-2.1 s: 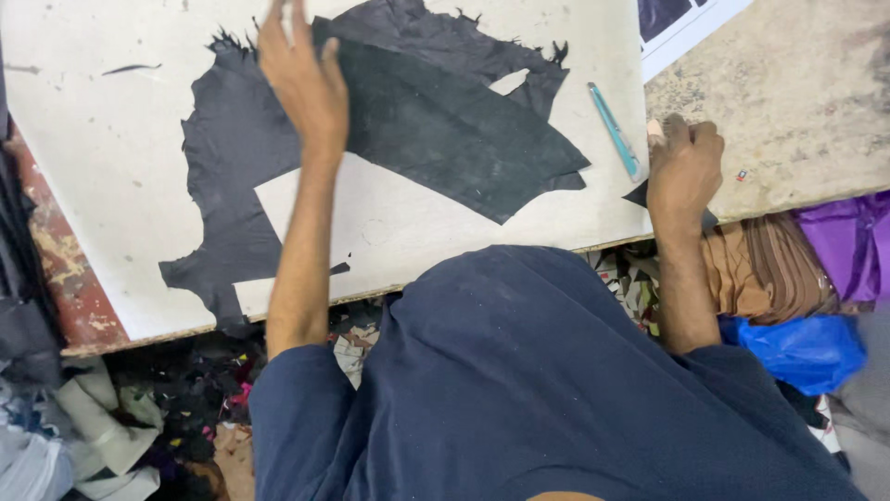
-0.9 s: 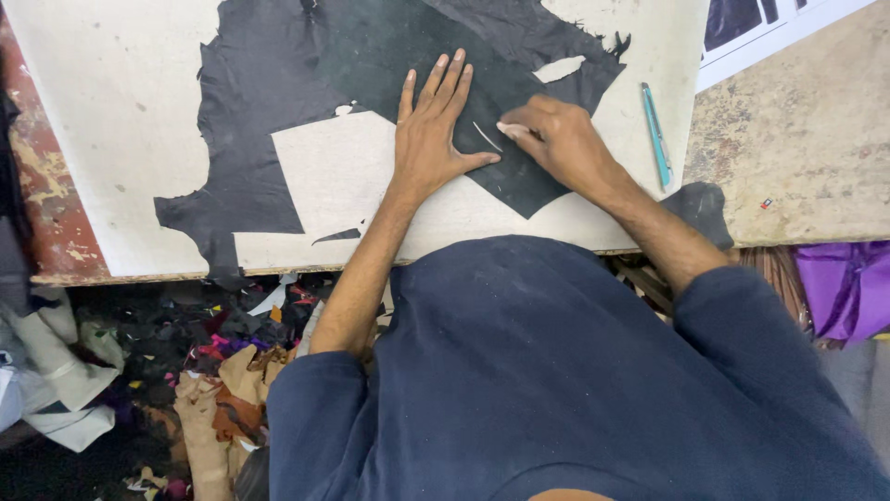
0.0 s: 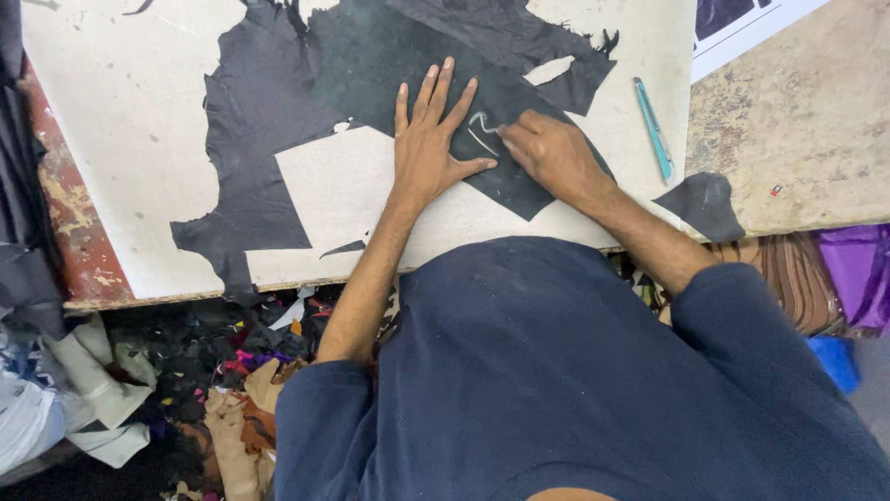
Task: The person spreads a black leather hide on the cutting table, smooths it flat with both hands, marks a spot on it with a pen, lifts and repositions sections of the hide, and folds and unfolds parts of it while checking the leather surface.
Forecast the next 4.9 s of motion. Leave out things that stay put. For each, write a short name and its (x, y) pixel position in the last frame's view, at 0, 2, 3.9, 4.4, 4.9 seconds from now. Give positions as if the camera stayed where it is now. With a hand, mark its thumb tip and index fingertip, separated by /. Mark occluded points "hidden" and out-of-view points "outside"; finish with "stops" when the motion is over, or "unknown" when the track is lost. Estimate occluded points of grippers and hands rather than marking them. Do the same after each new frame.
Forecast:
dark green-black curved leather panel: (466, 109) outside hidden outside outside
pale marking chalk: (501, 131) (758, 72) stops
ragged black leather remnant with cutouts: (271, 90) (271, 90) outside stops
left hand: (496, 170)/(475, 81) outside outside outside (439, 257)/(461, 255)
right hand: (506, 148)/(503, 134) (721, 113)/(764, 82) (447, 213)/(452, 186) (445, 232)/(459, 208) (591, 166)/(600, 143)

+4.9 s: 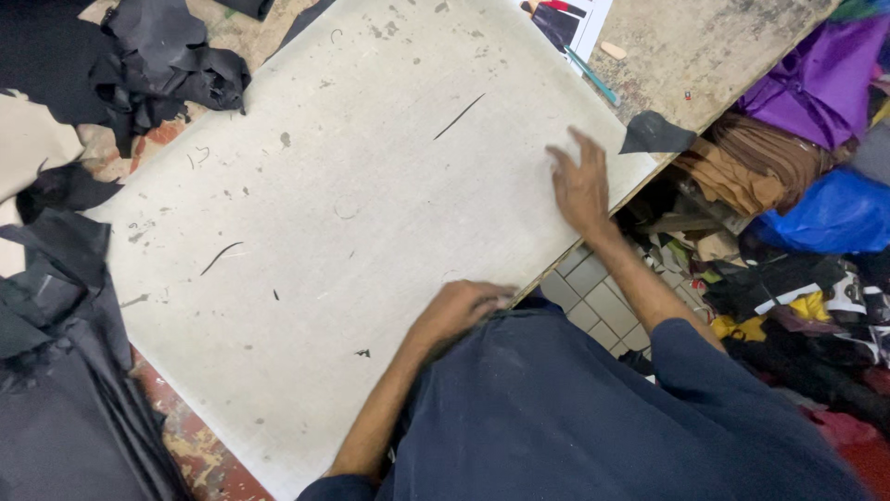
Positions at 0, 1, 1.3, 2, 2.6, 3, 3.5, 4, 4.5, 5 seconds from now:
long black leather hide: hidden hidden hidden hidden (55, 478) (273, 404) (404, 214) (391, 241) (443, 224) (640, 191)
left hand: (500, 300)/(514, 289) (491, 275)/(466, 263) (548, 320)/(504, 301) (375, 410)/(371, 404) (77, 500)/(66, 500) (458, 377)/(455, 341) (305, 293)/(302, 281) (451, 277)/(424, 288) (456, 267)/(454, 227) (333, 183)/(341, 166)
right hand: (555, 169)/(548, 151) (588, 182)/(581, 150) (643, 157)/(641, 141) (494, 288)/(482, 291) (402, 352)/(387, 356) (366, 300)/(349, 286) (429, 170)/(419, 125) (497, 241)/(491, 228) (539, 200)/(517, 184) (833, 17)/(819, 9)

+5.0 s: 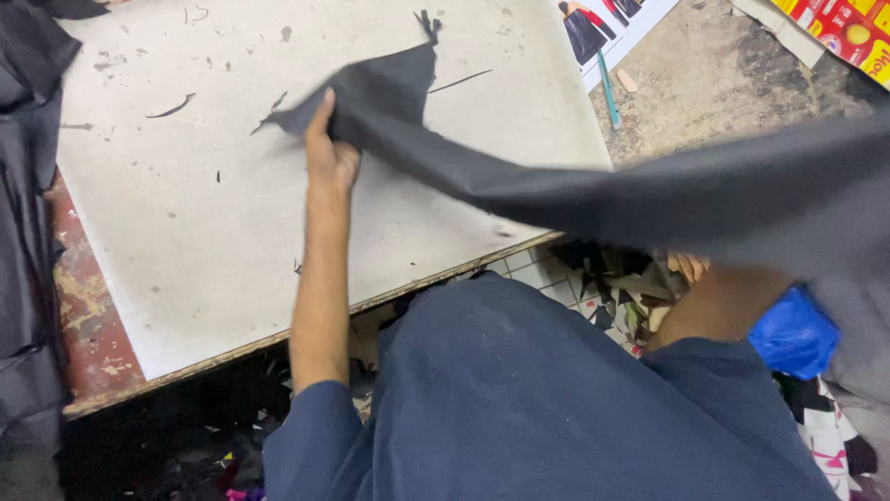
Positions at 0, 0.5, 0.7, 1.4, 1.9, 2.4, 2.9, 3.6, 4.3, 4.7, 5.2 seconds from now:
long black leather hide: (598, 202) (358, 106) (354, 155) (373, 174) (365, 172) (365, 172) (365, 172) (365, 172) (330, 176) (344, 178) (358, 185)
left hand: (320, 91)/(335, 80) (99, 138)/(100, 154) (164, 224)/(158, 235) (272, 169)/(208, 181) (624, 200)/(620, 142) (176, 209)/(122, 206) (176, 217)/(117, 219) (123, 168)/(104, 169) (83, 171)/(76, 171) (87, 158)/(77, 157) (150, 136)/(95, 115)
right hand: (834, 104)/(826, 94) (586, 70)/(592, 67) (569, 116)/(582, 95) (578, 131)/(576, 103) (537, 183)/(531, 172) (475, 222)/(465, 177) (470, 117)/(490, 66) (314, 232)/(303, 176) (252, 242)/(197, 224) (133, 177)/(84, 137) (445, 189)/(437, 144)

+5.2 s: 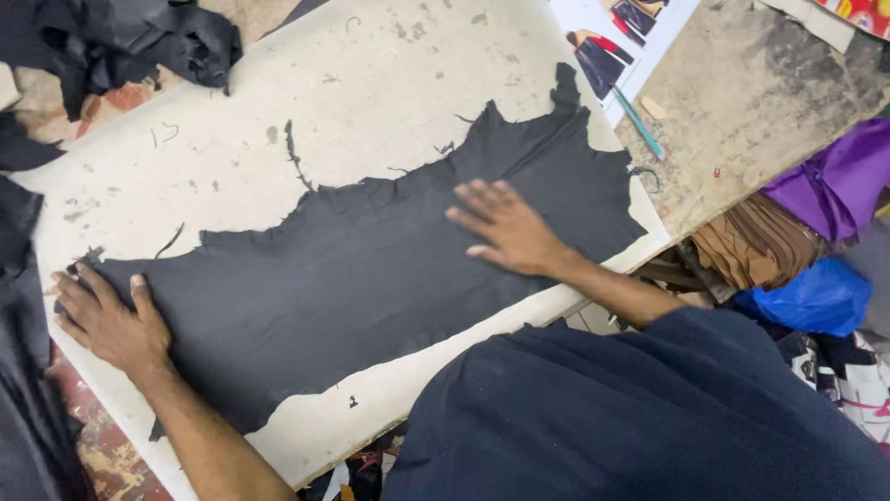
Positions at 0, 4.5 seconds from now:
left hand: (141, 273)/(76, 264) (331, 274)/(292, 292)

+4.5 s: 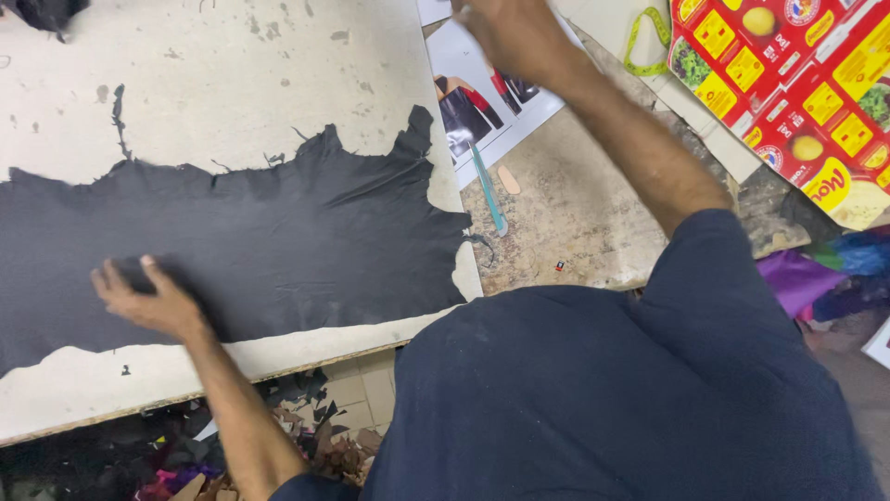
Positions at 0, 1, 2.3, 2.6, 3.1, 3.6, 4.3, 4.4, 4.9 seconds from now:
dark leather pattern panel with chalked edges: hidden (374, 126) (195, 266) (187, 261) (151, 263) (152, 260) (131, 276) (125, 274) (121, 269)
left hand: (145, 250)/(102, 255) (338, 247)/(295, 242) (77, 242)/(6, 245) (137, 256)/(60, 258) (73, 243)/outside (28, 293)/outside (91, 289)/(23, 281) (91, 289)/(21, 282) (132, 294)/(67, 281)

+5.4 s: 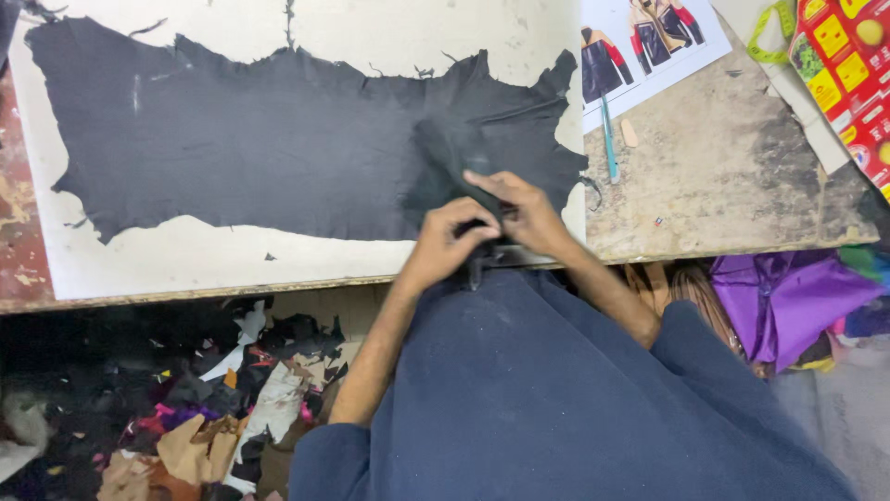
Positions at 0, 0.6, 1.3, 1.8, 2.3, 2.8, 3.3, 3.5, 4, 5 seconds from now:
long black leather hide: (313, 150) (382, 159) (215, 120) outside outside outside hidden hidden hidden hidden
dark leather pattern panel with chalked edges: (466, 188) outside hidden hidden hidden hidden hidden hidden hidden hidden
folded glossy black leather hide: hidden hidden hidden hidden outside (117, 242) (316, 190) (316, 190) (336, 198) (316, 183)
left hand: (476, 218)/(474, 211) (510, 218)/(507, 215) (216, 169)/(179, 144) (142, 154)/(134, 136) outside (88, 274)/(72, 256) (211, 107)/(174, 80) (306, 215)/(292, 198) (388, 250)/(359, 240) (366, 261)/(355, 259)
right hand: (504, 219)/(477, 180) (568, 141)/(574, 98) (338, 157)/(357, 127) (166, 153)/(64, 126) outside (235, 152)/(209, 167) (456, 48)/(437, 1) (438, 227)/(433, 202) (446, 249)/(449, 244) (405, 308)/(402, 284)

